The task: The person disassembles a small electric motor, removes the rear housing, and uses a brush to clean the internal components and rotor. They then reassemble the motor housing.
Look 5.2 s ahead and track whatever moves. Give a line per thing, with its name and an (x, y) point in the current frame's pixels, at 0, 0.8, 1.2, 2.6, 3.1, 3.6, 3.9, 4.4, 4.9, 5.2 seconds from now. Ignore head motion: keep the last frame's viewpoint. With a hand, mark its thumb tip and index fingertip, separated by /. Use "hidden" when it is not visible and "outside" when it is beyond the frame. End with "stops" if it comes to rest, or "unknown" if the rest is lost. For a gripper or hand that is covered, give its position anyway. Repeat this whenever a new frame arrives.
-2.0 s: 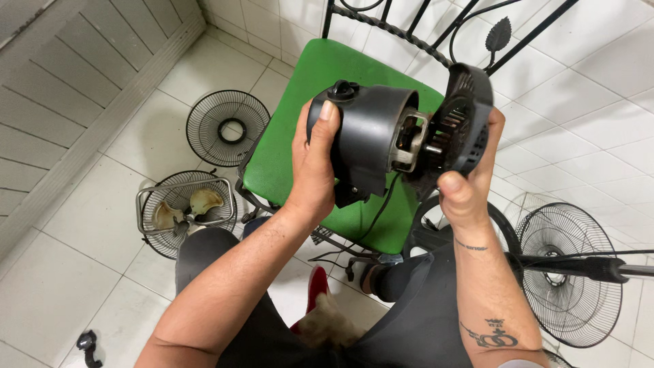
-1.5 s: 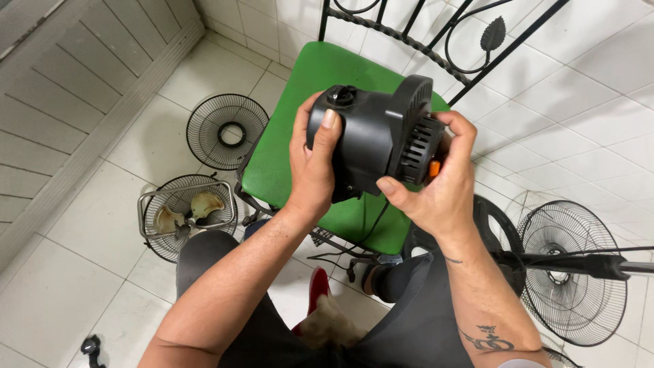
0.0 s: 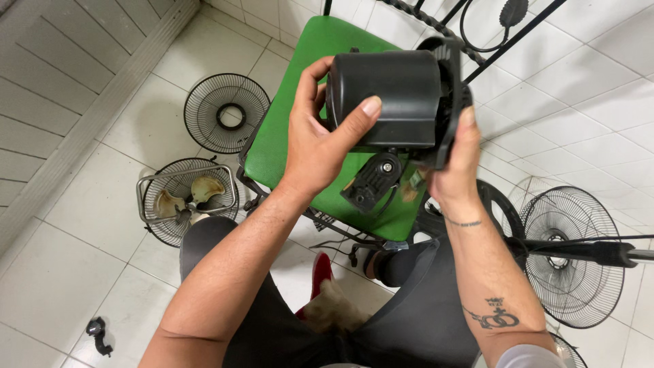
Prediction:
black fan motor with cylindrical housing: (385, 100) (388, 100) (377, 91) (380, 108) (382, 106) (393, 124) (378, 128) (395, 131) stops
black vented motor cover: (450, 102) (463, 103) (470, 99) (433, 102) (436, 96) (471, 110) (456, 129) (482, 111) stops
wooden paintbrush with orange tip: (414, 183) (417, 184) (412, 175) (427, 198) (434, 186) (456, 172) (473, 161) hidden hidden hidden
left hand: (373, 107)/(342, 59) (373, 116)/(340, 56) (356, 104)/(332, 51) (366, 102)/(347, 75) (366, 107)/(347, 78) (377, 160)/(355, 71) (367, 173)/(347, 66) (373, 180)/(362, 79) stops
right hand: (477, 108)/(430, 103) (478, 127)/(445, 94) (485, 137)/(445, 99) (458, 97)/(419, 114) (459, 94)/(424, 98) (470, 157)/(470, 88) (449, 183)/(465, 99) (479, 168)/(461, 98) (472, 176)/(463, 105) (465, 179)/(464, 107)

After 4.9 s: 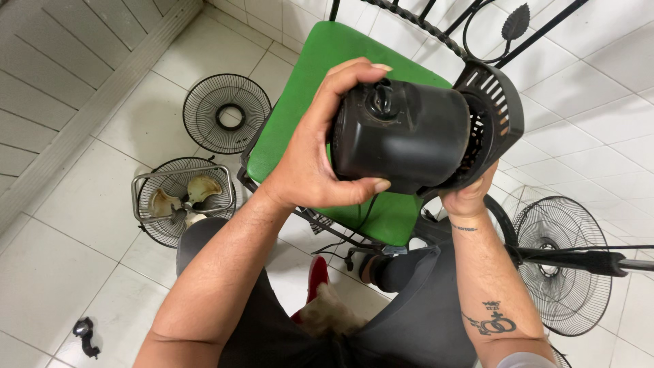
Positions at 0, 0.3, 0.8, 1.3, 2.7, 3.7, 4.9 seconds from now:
black fan motor with cylindrical housing: (401, 135) (401, 137) (392, 130) (388, 135) (378, 107) (376, 111) (330, 111)
black vented motor cover: (490, 123) (488, 125) (463, 117) (452, 127) (336, 96) (334, 98) (322, 83)
wooden paintbrush with orange tip: hidden hidden hidden (465, 171) (475, 154) (506, 116) (454, 170)
left hand: (379, 183)/(373, 81) (380, 185)/(376, 85) (375, 177)/(362, 79) (381, 171)/(370, 75) (306, 93)/(349, 83) (305, 90)/(349, 86) (306, 90)/(311, 55)
right hand: (476, 185)/(468, 115) (469, 187)/(469, 116) (446, 182)/(461, 107) (446, 179)/(456, 97) (514, 118)/(491, 120) (508, 133)/(523, 129) (440, 123)/(440, 120)

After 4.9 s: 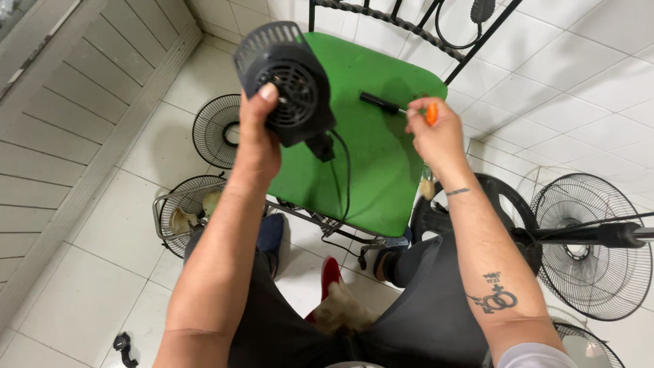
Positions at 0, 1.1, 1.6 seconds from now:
black fan motor with cylindrical housing: (296, 110) (317, 166) (233, 147)
black vented motor cover: (285, 87) (321, 141) (228, 123)
wooden paintbrush with orange tip: (429, 151) (374, 161) (374, 161)
black-handled screwdriver: (388, 105) (376, 103) (329, 101)
left hand: (267, 94)/(275, 65) (309, 140)/(292, 106) (213, 122)/(209, 101)
right hand: (411, 110)/(412, 107) (382, 110)/(376, 83) (322, 108)/(324, 96)

